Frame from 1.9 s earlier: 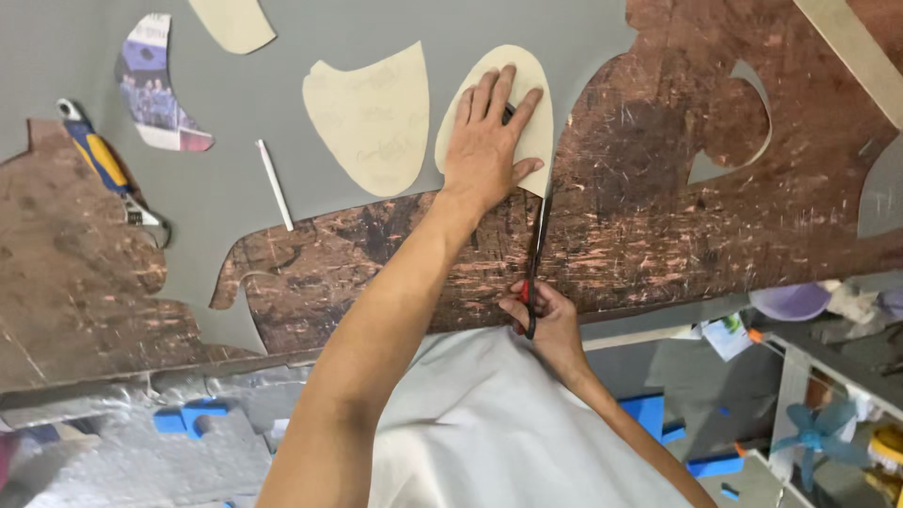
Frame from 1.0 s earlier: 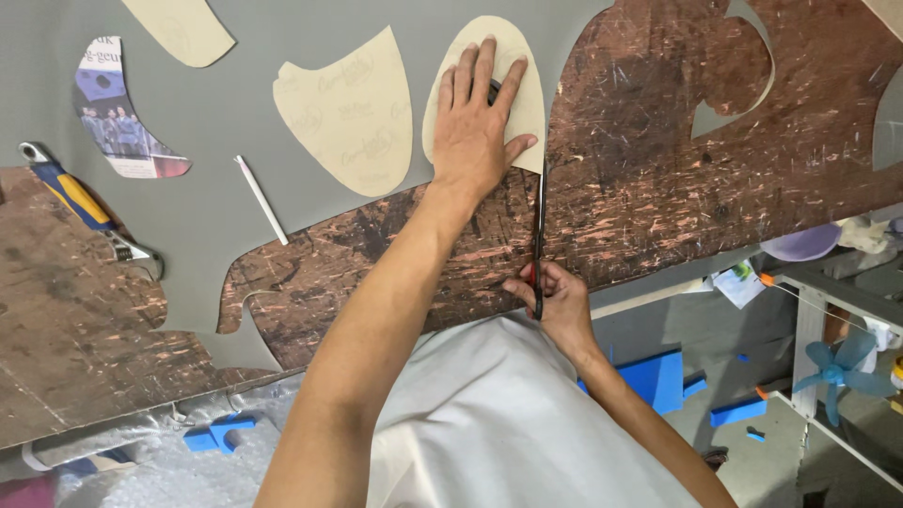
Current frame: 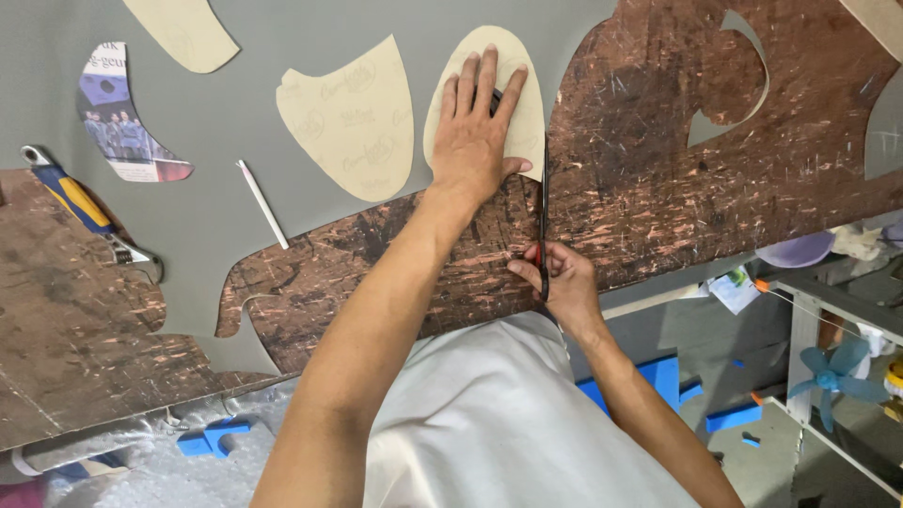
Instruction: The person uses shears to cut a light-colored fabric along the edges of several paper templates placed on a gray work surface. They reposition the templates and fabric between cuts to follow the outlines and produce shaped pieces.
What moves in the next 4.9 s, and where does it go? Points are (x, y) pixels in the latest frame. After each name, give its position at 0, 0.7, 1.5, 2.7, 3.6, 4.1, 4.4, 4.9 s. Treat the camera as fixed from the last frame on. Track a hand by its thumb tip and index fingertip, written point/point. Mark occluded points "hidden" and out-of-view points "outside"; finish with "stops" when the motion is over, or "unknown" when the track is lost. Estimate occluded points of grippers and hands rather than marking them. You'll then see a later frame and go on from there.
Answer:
black shears with red and black handles: (545, 226) (553, 199) (566, 172) (587, 95) (602, 16) outside outside outside
left hand: (527, 174)/(522, 63) (527, 174)/(516, 58) (527, 170)/(502, 48) (528, 158)/(498, 30) (529, 143)/(498, 16) (526, 139)/(500, 12) stops
right hand: (514, 266)/(525, 261) (525, 242)/(536, 233) (543, 217)/(554, 207) (587, 153)/(592, 140) (648, 65)/(640, 49) (667, 7)/outside outside outside

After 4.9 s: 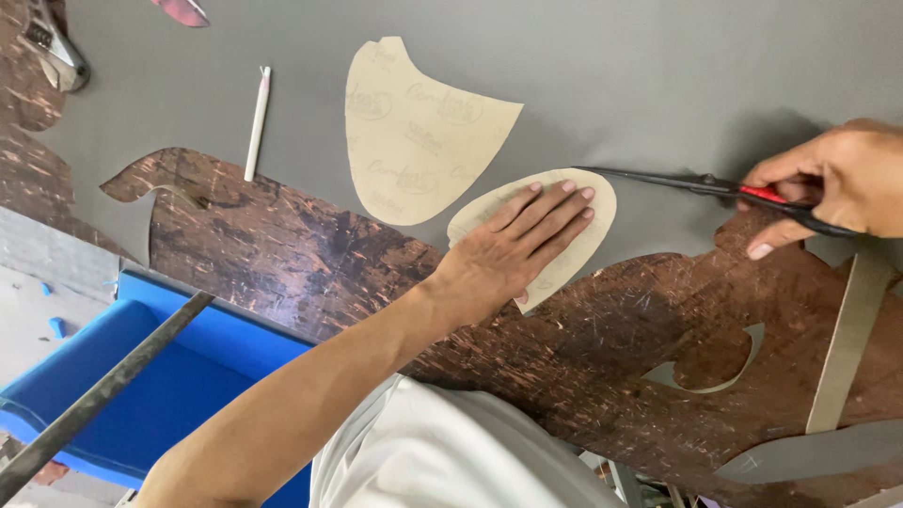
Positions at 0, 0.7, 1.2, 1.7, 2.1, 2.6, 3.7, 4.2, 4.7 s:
black shears with red and black handles: (713, 186) (712, 187) (513, 340) (493, 324) (489, 326) (479, 325) (462, 325) (495, 315) (445, 324)
left hand: (516, 305)/(590, 212) (546, 310)/(595, 214) (468, 207)/(497, 200) (466, 220)/(484, 206) (470, 219)/(484, 206) (470, 220)/(484, 208) (464, 207)/(486, 204) (459, 197)/(483, 201) (459, 202)/(481, 209)
right hand: (761, 258)/(750, 217) (777, 258)/(770, 219) (507, 402)/(512, 373) (473, 377)/(487, 354) (466, 376)/(484, 357) (453, 375)/(469, 360) (444, 369)/(450, 359) (487, 369)/(494, 352) (417, 368)/(428, 356)

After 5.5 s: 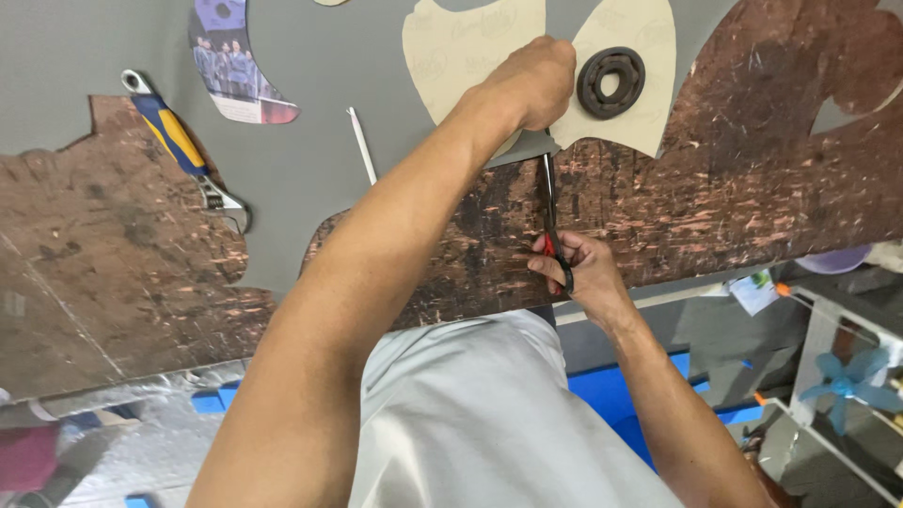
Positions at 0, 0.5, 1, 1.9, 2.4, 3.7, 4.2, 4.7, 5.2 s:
black shears with red and black handles: (550, 223) (525, 223) (528, 179) (516, 154) (520, 134) (526, 128) (672, 32) (595, 39) (457, 17)
round metal ball bearing: (611, 83) (611, 83) (611, 83) (611, 83) (611, 83) hidden (607, 71) (607, 66) (482, 43)
left hand: (544, 92)/(556, 85) (597, 70)/outside (621, 122)/(632, 55) (612, 134)/(641, 44) (611, 133)/(644, 44) (642, 117)/(649, 38) (479, 125)/(465, 67) (467, 126)/(438, 73) (475, 119)/(428, 57)
right hand: (532, 265)/(538, 254) (497, 254)/(501, 249) (491, 245)/(500, 229) (469, 180)/(477, 187) (469, 157)/(475, 166) (471, 211)/(482, 197) (600, 105)/(664, 55) (578, 110)/(636, 20) (475, 85)/outside

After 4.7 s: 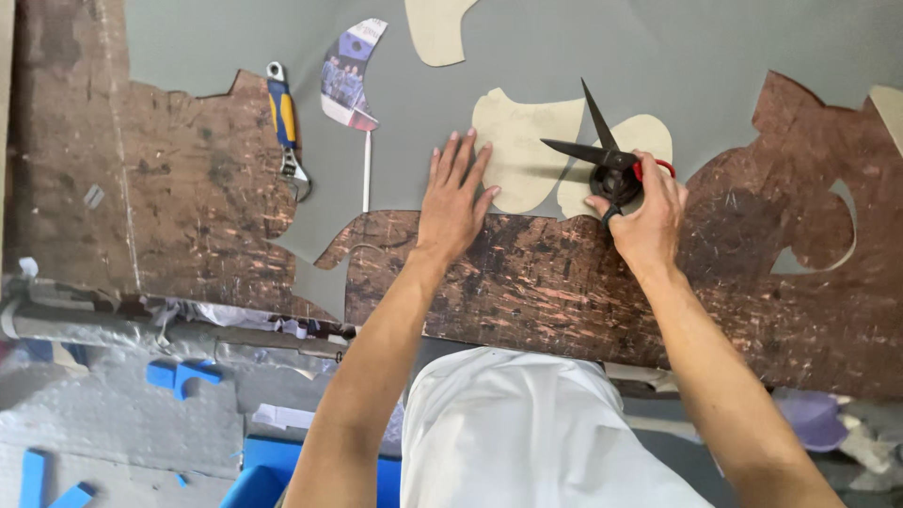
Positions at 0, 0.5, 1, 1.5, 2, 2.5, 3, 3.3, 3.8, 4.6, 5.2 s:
black shears with red and black handles: (612, 158) (514, 110) (599, 167) (584, 259) (584, 244) (558, 271) (567, 260) (574, 241) (559, 258) (564, 257) (586, 235)
round metal ball bearing: (617, 179) (526, 133) (520, 140) stops
left hand: (498, 189)/(488, 143) (506, 185)/(485, 130) (504, 182)/(485, 127) (491, 173)/(488, 127) (478, 177)/(488, 132) (494, 167)/(494, 131) (493, 163)/(490, 124) (495, 162)/(490, 127) (491, 168)/(488, 133) (505, 186)/(497, 132) (505, 188)/(498, 123)
right hand: (587, 205)/(645, 154) (513, 159)/(537, 96) (596, 222)/(603, 190) (582, 305)/(585, 277) (569, 287)/(580, 266) (551, 305)/(557, 282) (562, 302)/(560, 284) (572, 282)/(568, 269) (560, 299)/(554, 284) (573, 305)/(572, 286) (608, 278)/(603, 261)

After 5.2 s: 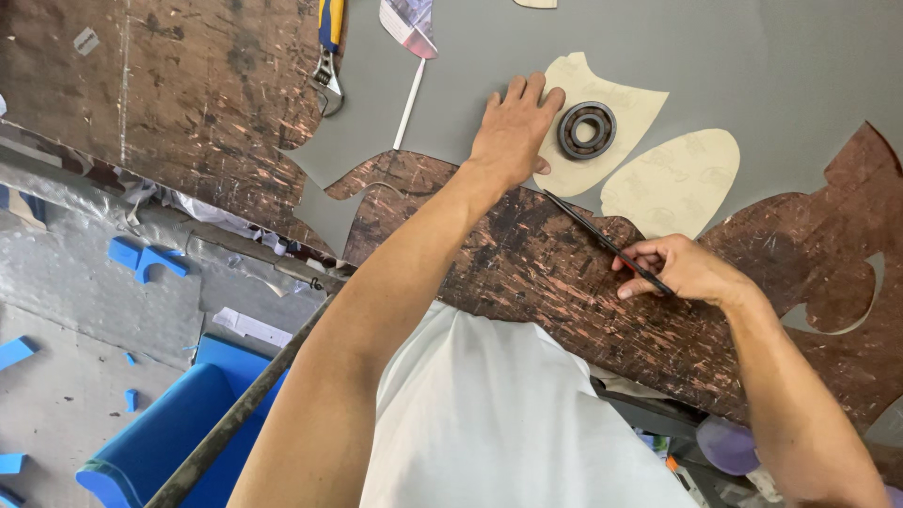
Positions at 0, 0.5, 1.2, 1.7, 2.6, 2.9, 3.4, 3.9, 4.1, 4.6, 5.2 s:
black shears with red and black handles: (610, 246) (609, 248) (591, 252) (581, 258) (548, 262) (547, 278) (536, 294) (526, 288) (523, 287) (525, 190) (518, 150)
left hand: (542, 173)/(558, 100) (541, 173)/(558, 99) (541, 173)/(556, 96) (542, 173)/(557, 98) (537, 141)/(559, 90) (558, 162)/(638, 89) (539, 165)/(629, 88) (538, 163)/(619, 91) (535, 160)/(584, 99) (575, 144)/(583, 95) (557, 152)/(583, 99)
right hand: (619, 297)/(618, 276) (615, 294)/(619, 276) (590, 302)/(598, 284) (573, 304)/(583, 288) (528, 295)/(539, 284) (526, 291)/(534, 278) (523, 293)/(523, 282) (514, 280)/(514, 274) (507, 278)/(511, 270) (501, 246)/(503, 242) (460, 220)/(481, 207)

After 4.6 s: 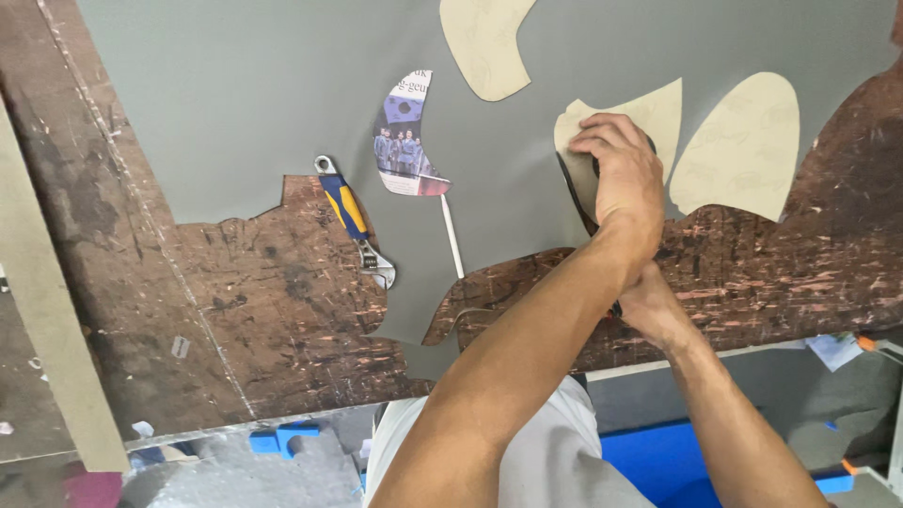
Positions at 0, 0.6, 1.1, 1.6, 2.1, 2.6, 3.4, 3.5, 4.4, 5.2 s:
black shears with red and black handles: (584, 219) (559, 193) (533, 217) (505, 208) (483, 181) (510, 195) (505, 184) (499, 179) (519, 221) hidden
left hand: (618, 163)/(599, 118) (606, 180)/(601, 122) (608, 178)/(603, 125) (608, 181)/(604, 126) (604, 184)/(605, 125) (611, 178)/(604, 124) (608, 175)/(599, 127) (607, 174)/(596, 127) (597, 174)/(594, 127) (595, 221)/(616, 236)
right hand: (596, 282)/(594, 276) (549, 287)/(557, 261) (498, 267)/(508, 264) (467, 234)/(467, 243) (452, 192)/(442, 202) (471, 216)/(467, 231) (465, 200)/(461, 209) (458, 190)/(453, 199) (474, 299)/(477, 302) (474, 244)/(493, 236)

